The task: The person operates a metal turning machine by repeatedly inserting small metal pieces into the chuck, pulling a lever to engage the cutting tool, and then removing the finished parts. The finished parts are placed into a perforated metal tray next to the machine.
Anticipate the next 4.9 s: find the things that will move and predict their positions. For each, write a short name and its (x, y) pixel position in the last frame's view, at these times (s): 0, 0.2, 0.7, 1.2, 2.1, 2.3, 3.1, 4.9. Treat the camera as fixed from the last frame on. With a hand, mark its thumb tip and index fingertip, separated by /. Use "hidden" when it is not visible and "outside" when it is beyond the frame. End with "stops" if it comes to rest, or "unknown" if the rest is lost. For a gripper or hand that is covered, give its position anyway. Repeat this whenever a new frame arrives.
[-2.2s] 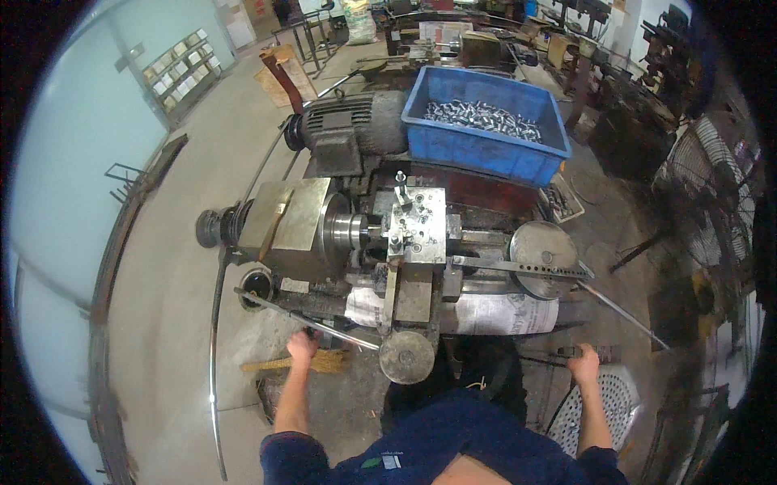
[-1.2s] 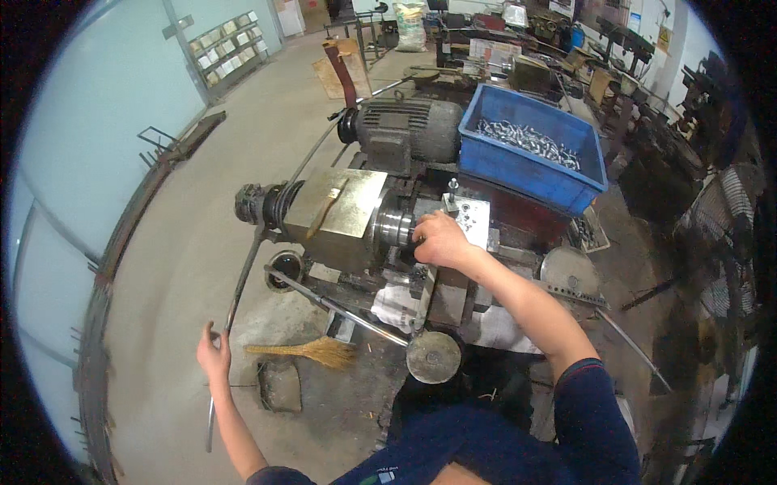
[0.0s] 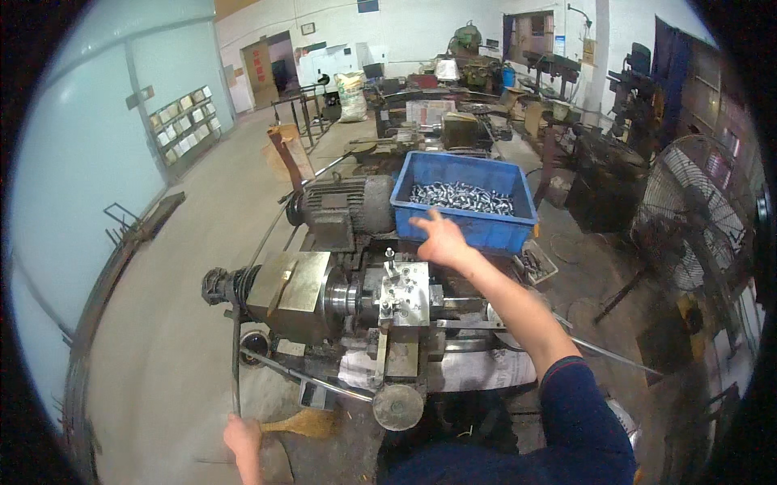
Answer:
long curved steel clamping lever: (236, 376) (250, 367) (250, 367) (250, 367) (250, 367) (250, 367) (237, 393) (215, 390)
straight steel carriage feed lever: (609, 354) (609, 354) (609, 354) (609, 354) (609, 354) (609, 354) hidden (560, 394)
square steel tool post on slide: (406, 293) (406, 293) (406, 293) (406, 293) (406, 293) (406, 293) (406, 293) (388, 299)
small shiny metal piece: hidden hidden hidden (590, 456) (429, 368) (415, 363) (363, 300) (362, 300)
left hand: (251, 421)/(239, 420) (293, 404)/(282, 387) (344, 366)/(340, 366) (345, 370)/(339, 364) (427, 367)/(424, 379) (414, 361)/(413, 377) (254, 439)/(244, 444) (269, 362)/(271, 368)
right hand: (424, 251)/(414, 227) (444, 296)/(430, 279) (606, 429)/(608, 425) (594, 453)/(594, 456) (444, 392)/(426, 375) (433, 387)/(416, 374) (372, 309)/(371, 304) (572, 437)/(569, 439)

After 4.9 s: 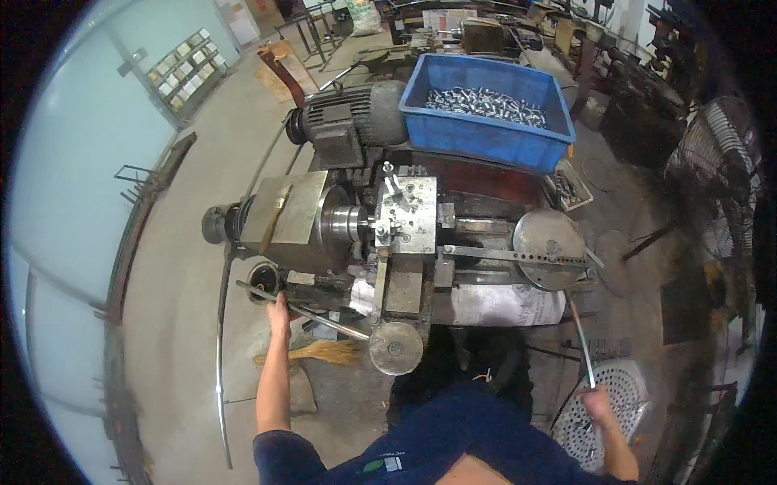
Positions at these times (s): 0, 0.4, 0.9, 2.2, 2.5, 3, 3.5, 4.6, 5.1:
long curved steel clamping lever: (221, 337) (221, 337) (221, 337) (221, 337) (221, 337) (223, 325) (244, 323) (237, 266) (239, 289)
straight steel carriage feed lever: (583, 344) (568, 351) (634, 309) (640, 314) stops
square steel tool post on slide: (408, 215) (410, 211) (420, 213) (426, 205) stops
small shiny metal piece: (365, 222) (365, 222) (365, 222) (365, 222) (365, 222) (364, 216) (390, 208) hidden hidden
left hand: (279, 291)/(283, 295) (284, 285)/(290, 290) (290, 285)/(296, 292) (296, 323)/(292, 317) (215, 346)/(211, 344) (234, 356)/(229, 365) (265, 370)/(254, 373) (253, 315)/(252, 314) (246, 322)/(244, 318)
right hand: (585, 396)/(582, 397) (556, 410)/(555, 403) (638, 323)/(652, 307) (474, 255)/(467, 232) (386, 229)/(380, 210) (373, 237)/(375, 227) (400, 214)/(406, 203) (602, 427)/(607, 429) (600, 419)/(601, 422)

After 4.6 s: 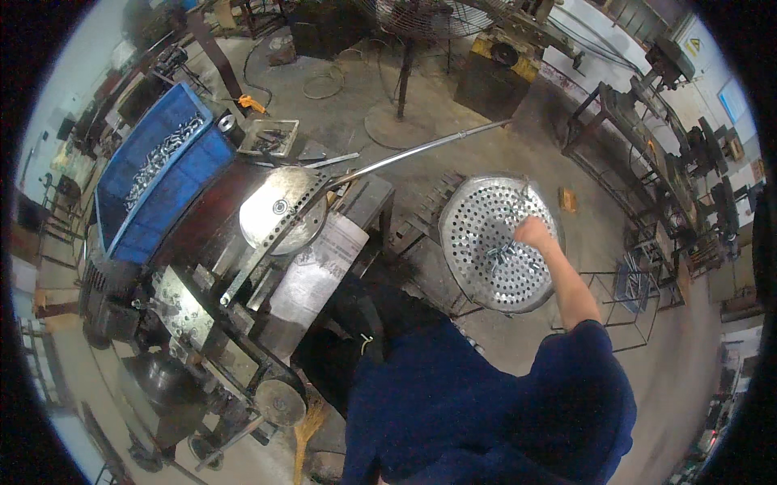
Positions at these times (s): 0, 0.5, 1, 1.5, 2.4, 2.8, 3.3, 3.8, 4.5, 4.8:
long curved steel clamping lever: (188, 473) (208, 483) outside outside outside outside outside outside stops
straight steel carriage feed lever: (421, 148) (421, 148) (421, 148) (421, 148) (421, 148) (421, 148) (421, 148) (419, 149) (422, 219) (402, 244)
square steel tool post on slide: (183, 307) (183, 307) (183, 307) (183, 307) (183, 307) (183, 307) (183, 307) (183, 307) (183, 314) (174, 327)
small shiny metal piece: hidden (507, 228) (297, 303) (226, 409) (174, 354) (173, 357) (164, 363) stops
left hand: outside/(237, 484) outside (228, 414)/(235, 406) (231, 393)/(252, 389) outside outside outside (265, 437)/(259, 435) (209, 448)/(221, 446) (213, 445)/(225, 444)
right hand: (516, 232)/(523, 227) (506, 232)/(510, 231) (332, 292)/(315, 292) (267, 392)/(239, 398) (190, 347)/(185, 345) (188, 351)/(185, 348) (190, 352)/(179, 348) (342, 195)/(329, 183) (465, 248)/(466, 247) (452, 282)/(451, 279)

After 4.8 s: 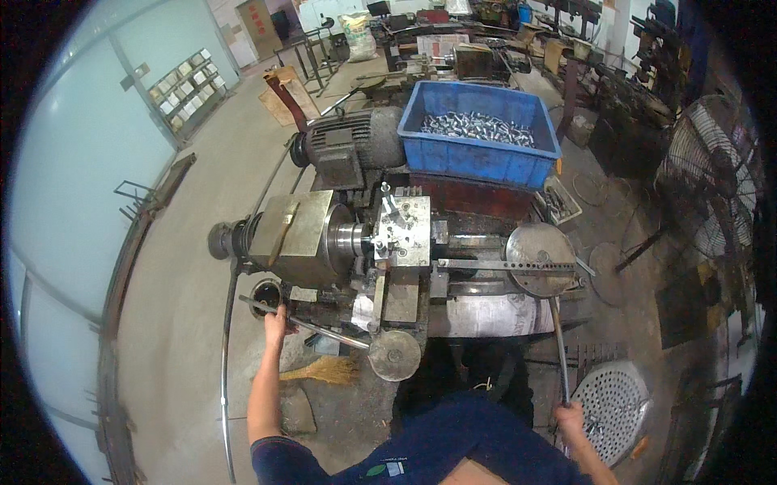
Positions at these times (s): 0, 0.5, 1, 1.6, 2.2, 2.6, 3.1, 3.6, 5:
long curved steel clamping lever: (225, 349) (225, 349) (225, 349) (225, 349) (225, 349) (205, 353) (241, 344) stops
straight steel carriage feed lever: (562, 356) (596, 334) (635, 300) stops
square steel tool post on slide: (403, 232) (403, 236) (418, 228) stops
left hand: (282, 304)/(288, 314) (284, 307)/(289, 320) (305, 338)/(298, 340) (327, 348)/(316, 344) (221, 375)/(216, 375) (207, 364)/(208, 374) (258, 385)/(251, 395) (279, 347)/(271, 340) (348, 302)/(348, 296)
right hand: (556, 410)/(557, 408) (612, 370)/(619, 363) (580, 334)/(593, 309) (559, 327)/(558, 313) (389, 249)/(384, 241) (378, 252)/(381, 246) (374, 256)/(377, 246) (485, 192)/(477, 167) (597, 409)/(598, 409)

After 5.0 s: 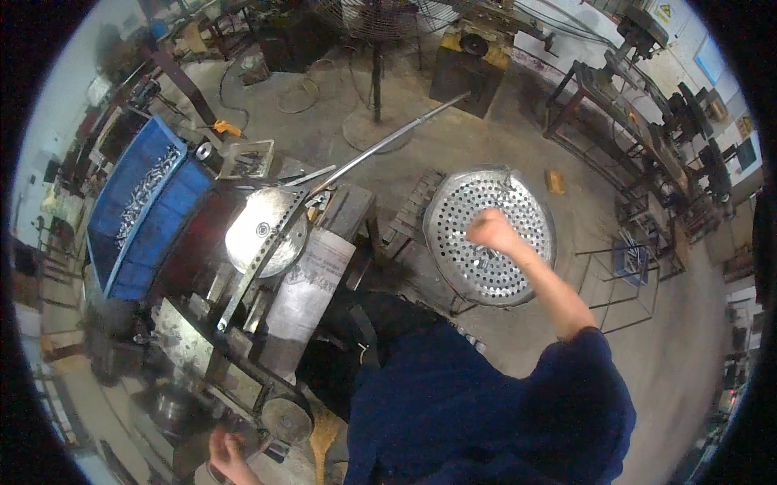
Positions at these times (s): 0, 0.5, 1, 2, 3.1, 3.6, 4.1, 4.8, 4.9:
short steel cross-slide lever: (244, 463) (244, 463) (244, 463) (244, 463) (244, 463) (246, 460) (248, 460) (252, 452) (259, 452)
straight steel carriage feed lever: (388, 139) (388, 139) (388, 139) hidden (365, 163) (391, 175) (364, 272) (370, 158) (357, 166)
small shiny metal piece: (471, 236) (244, 414) (249, 408) (180, 379) stops
left hand: (224, 432)/(222, 427) (230, 415)/(236, 392) (250, 405)/(257, 410) outside (277, 455)/(273, 457) (234, 475)/(243, 471) (229, 465)/(241, 463) (234, 467)/(247, 461) (247, 469)/(254, 465)
right hand: (473, 241)/(474, 239) (279, 423)/(269, 422) (278, 418)/(263, 411) (191, 376)/(184, 374) (323, 192)/(305, 182) (422, 174)/(420, 164) (425, 283)/(419, 273) (397, 159)/(385, 130) (382, 179)/(367, 148)

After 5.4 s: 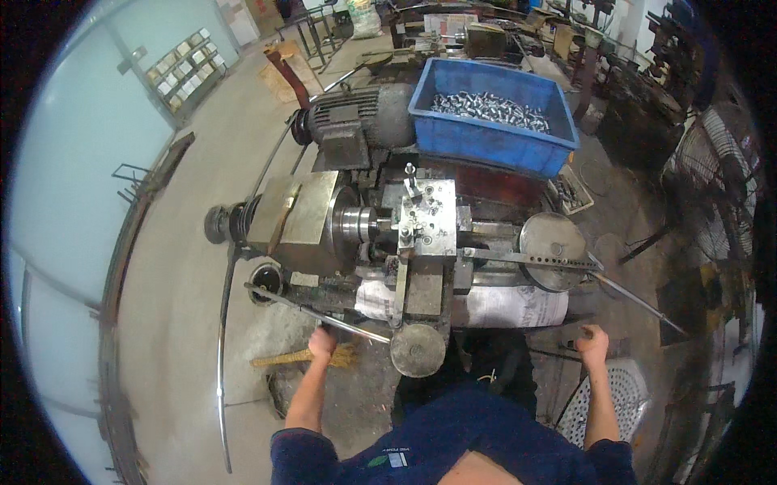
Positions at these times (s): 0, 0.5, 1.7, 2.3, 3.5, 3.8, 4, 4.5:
long curved steel clamping lever: (222, 337) (222, 337) (239, 331) (244, 353) stops
small shiny metal piece: (382, 223) (382, 223) (447, 179) hidden hidden hidden hidden hidden
small shiny metal piece: hidden hidden hidden hidden (462, 311) (458, 311) (442, 303) (386, 225)
left hand: (334, 325)/(325, 333) (329, 330)/(321, 329) (259, 376)/(244, 373) (366, 306)/(364, 306) (450, 302)/(467, 318) (456, 309)/(448, 318) (436, 302)/(427, 311) (249, 381)/(241, 382)
right hand: (584, 339)/(586, 326) (582, 299)/(583, 280) (449, 193)/(453, 187) (614, 335)/(615, 324) (478, 346)/(462, 327) (466, 342)/(456, 325) (452, 336)/(438, 321) (398, 241)/(395, 233)

